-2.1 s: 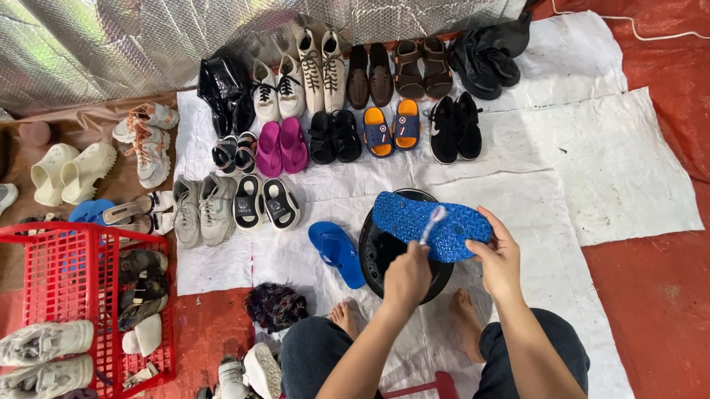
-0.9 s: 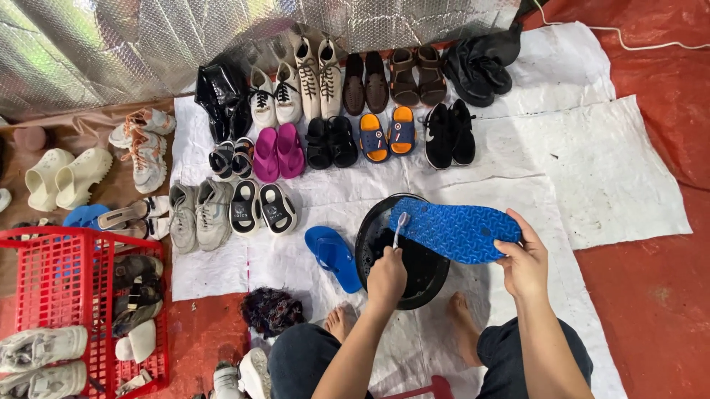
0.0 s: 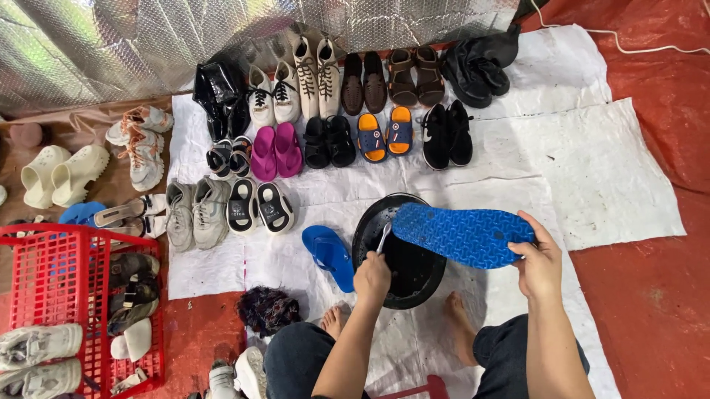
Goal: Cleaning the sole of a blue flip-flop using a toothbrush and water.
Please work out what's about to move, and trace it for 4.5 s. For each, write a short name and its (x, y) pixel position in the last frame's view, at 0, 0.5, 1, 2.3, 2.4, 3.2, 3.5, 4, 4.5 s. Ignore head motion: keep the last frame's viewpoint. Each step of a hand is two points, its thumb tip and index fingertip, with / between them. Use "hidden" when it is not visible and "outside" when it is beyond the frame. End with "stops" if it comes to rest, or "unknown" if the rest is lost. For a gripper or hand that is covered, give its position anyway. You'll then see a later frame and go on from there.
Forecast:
blue flip-flop: (464, 235) (473, 224) (447, 220) (452, 221) (449, 224) (458, 237) (462, 238) stops
white and purple toothbrush: (383, 239) (394, 258) (424, 239) (418, 235) (411, 236) (394, 235) (399, 230) (422, 246) (418, 241)
left hand: (381, 256)/(376, 264) (375, 266)/(376, 271) (419, 259)/(411, 267) (412, 255)/(405, 265) (409, 256)/(400, 262) (393, 249)/(389, 260) (398, 244)/(397, 259) (419, 262)/(410, 269) (383, 289)/(381, 293)
right hand: (508, 246)/(520, 215) (515, 239)/(530, 207) (487, 234)/(504, 206) (496, 235)/(510, 217) (490, 236)/(506, 215) (495, 243)/(509, 214) (501, 245)/(516, 215) (499, 246)/(514, 217) (500, 244)/(505, 213)

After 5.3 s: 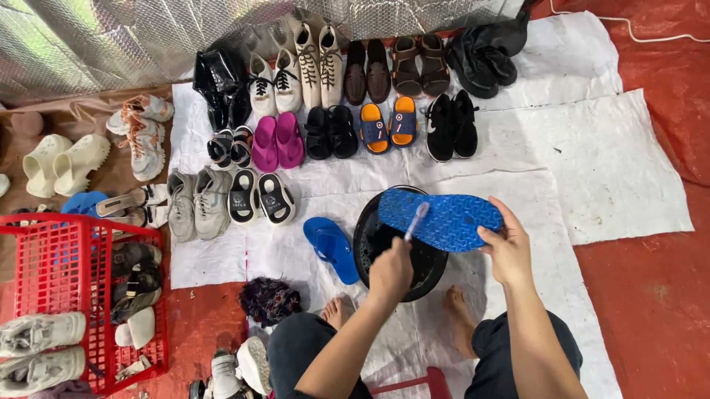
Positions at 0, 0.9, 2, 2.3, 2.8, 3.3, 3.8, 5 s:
blue flip-flop: (442, 219) (447, 231) (464, 226) (462, 226) (461, 236) (468, 229) (459, 226) (464, 236)
white and purple toothbrush: (414, 224) (395, 225) (392, 225) (395, 223) (397, 234) (401, 268) (417, 233) (390, 267)
left hand: (409, 248)/(401, 253) (396, 247)/(394, 255) (394, 245)/(392, 254) (395, 242)/(393, 251) (391, 249)/(388, 260) (390, 277)/(388, 285) (413, 257)/(406, 261) (381, 276)/(377, 276)
right hand: (478, 227)/(491, 199) (483, 238)/(496, 210) (505, 237)/(522, 208) (504, 235)/(517, 215) (500, 235)/(515, 213) (501, 231)/(514, 204) (501, 229)/(517, 209) (498, 234)/(514, 209)

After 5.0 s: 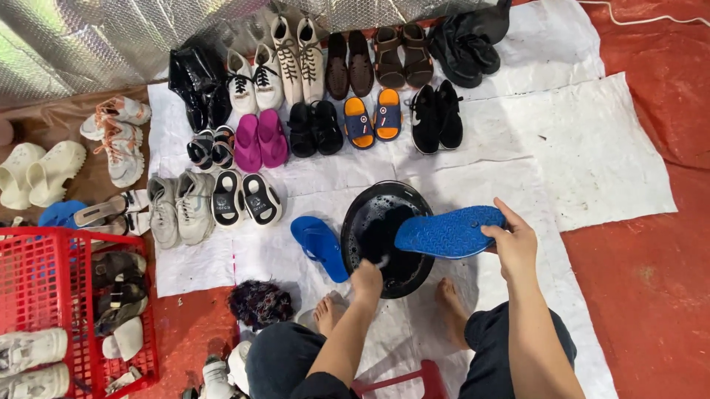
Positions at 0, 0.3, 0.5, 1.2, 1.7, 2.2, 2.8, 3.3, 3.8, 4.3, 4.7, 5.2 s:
blue flip-flop: (450, 232) (446, 223) (441, 223) (417, 237) (446, 226) (444, 216) (429, 220) (424, 220) (426, 221) (435, 220) (432, 218) (428, 219)
white and purple toothbrush: (379, 264) (375, 243) (376, 240) (408, 212) (368, 239) (390, 240) (394, 218) (415, 231) (429, 238) (379, 213) (392, 217) (398, 221)
left hand: (371, 274)/(367, 274) (364, 260)/(359, 267) (367, 263)/(363, 270) (407, 239)/(402, 227) (358, 252)/(358, 250) (378, 256)/(373, 264) (391, 239)/(390, 250) (415, 258)/(410, 268) (426, 261)/(419, 269) (380, 239)/(382, 244) (388, 238)/(387, 248) (394, 243)/(396, 252)
right hand: (484, 228)/(498, 202) (487, 226)/(488, 215) (483, 222)/(483, 217) (448, 250)/(453, 237) (467, 242)/(474, 229) (471, 242)/(469, 220) (453, 244)/(455, 226) (449, 244)/(450, 226) (455, 243)/(455, 227) (462, 245)/(466, 229) (460, 242)/(462, 226) (457, 243)/(460, 228)

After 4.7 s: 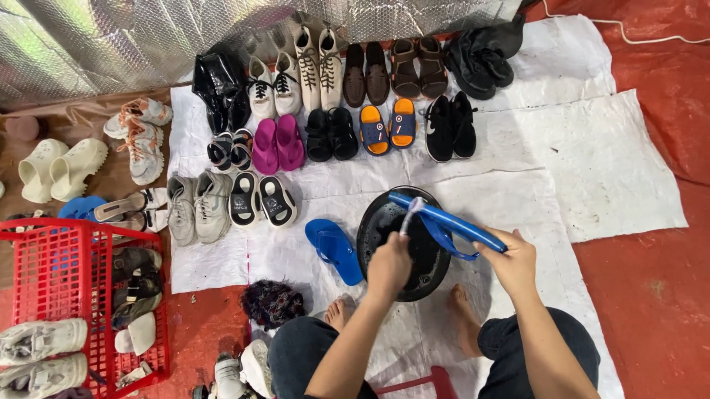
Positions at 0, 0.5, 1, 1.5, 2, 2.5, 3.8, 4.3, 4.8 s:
blue flip-flop: (448, 221) (443, 221) (444, 223) (448, 219) (434, 231) (414, 225) (409, 227) (408, 232) (454, 222)
white and purple toothbrush: (408, 218) (414, 222) (448, 240) (406, 209) (413, 217) (433, 237) (435, 233) (447, 235) (392, 227)
left hand: (405, 238)/(402, 249) (411, 243)/(412, 253) (442, 263)/(435, 272) (398, 231)/(401, 245) (412, 240)/(411, 215) (412, 243)/(412, 227) (416, 242)/(416, 230) (426, 249)/(425, 237) (386, 245)/(383, 243)
right hand: (476, 245)/(478, 229) (472, 246)/(475, 231) (473, 247)/(476, 230) (480, 244)/(484, 229) (467, 251)/(470, 234) (452, 240)/(455, 226) (451, 243)/(450, 230) (429, 255)/(421, 232) (456, 225)/(464, 218)

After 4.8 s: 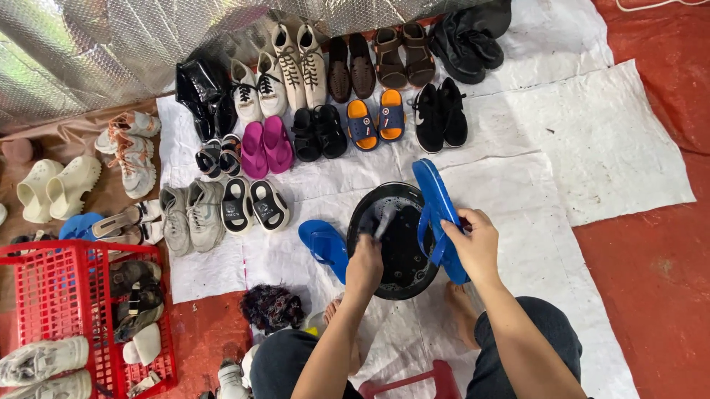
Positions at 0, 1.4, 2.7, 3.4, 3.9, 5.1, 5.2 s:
blue flip-flop: (440, 219) (427, 235) (401, 228) (412, 228) (409, 231) (416, 227) (416, 225)
left hand: (376, 245)/(373, 243) (386, 241)/(379, 253) (372, 244)/(364, 256) (391, 251)/(384, 265) (381, 247)/(375, 258) (382, 244)/(384, 267) (382, 242)/(387, 266)
right hand: (442, 222)/(450, 214) (420, 233)/(416, 216) (405, 233)/(401, 210) (417, 232)/(411, 216) (421, 236)/(413, 218) (429, 235)/(427, 227) (431, 235)/(428, 228)

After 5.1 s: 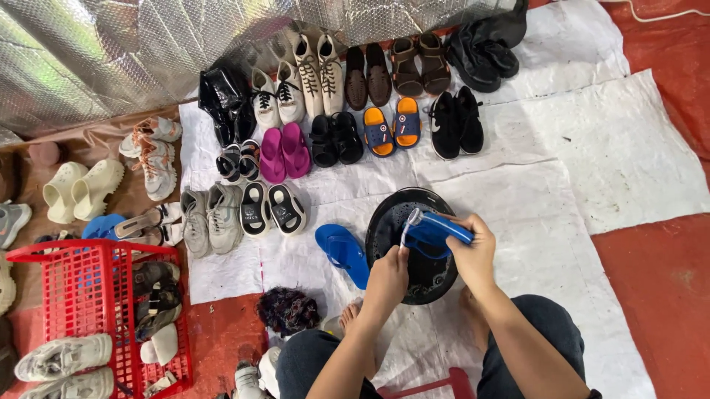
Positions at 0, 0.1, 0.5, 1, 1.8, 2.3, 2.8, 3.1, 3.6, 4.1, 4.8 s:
blue flip-flop: (437, 229) (437, 227) (441, 229) (432, 230) (435, 230) (433, 231) (443, 227) (457, 228) (452, 227) (477, 224) (467, 221)
white and purple toothbrush: (407, 229) (408, 226) (416, 230) (442, 248) (423, 234) (436, 240) (425, 230) (401, 223) (417, 225) (407, 224) (402, 231)
left hand: (402, 246)/(404, 268) (403, 244)/(407, 267) (411, 247)/(412, 272) (430, 264)/(423, 276) (416, 252)/(416, 273) (426, 256)/(426, 281) (420, 249)/(426, 273) (398, 241)/(406, 255) (416, 248)/(414, 259) (405, 240)/(400, 254) (403, 247)/(398, 237)
right hand: (450, 238)/(448, 229) (451, 238)/(449, 230) (453, 236)/(452, 231) (438, 237)/(435, 227) (448, 235)/(452, 231) (443, 236)/(455, 233) (450, 236)/(474, 235) (475, 242)/(504, 237) (467, 240)/(498, 238) (513, 232)/(544, 226) (501, 212)/(534, 191)

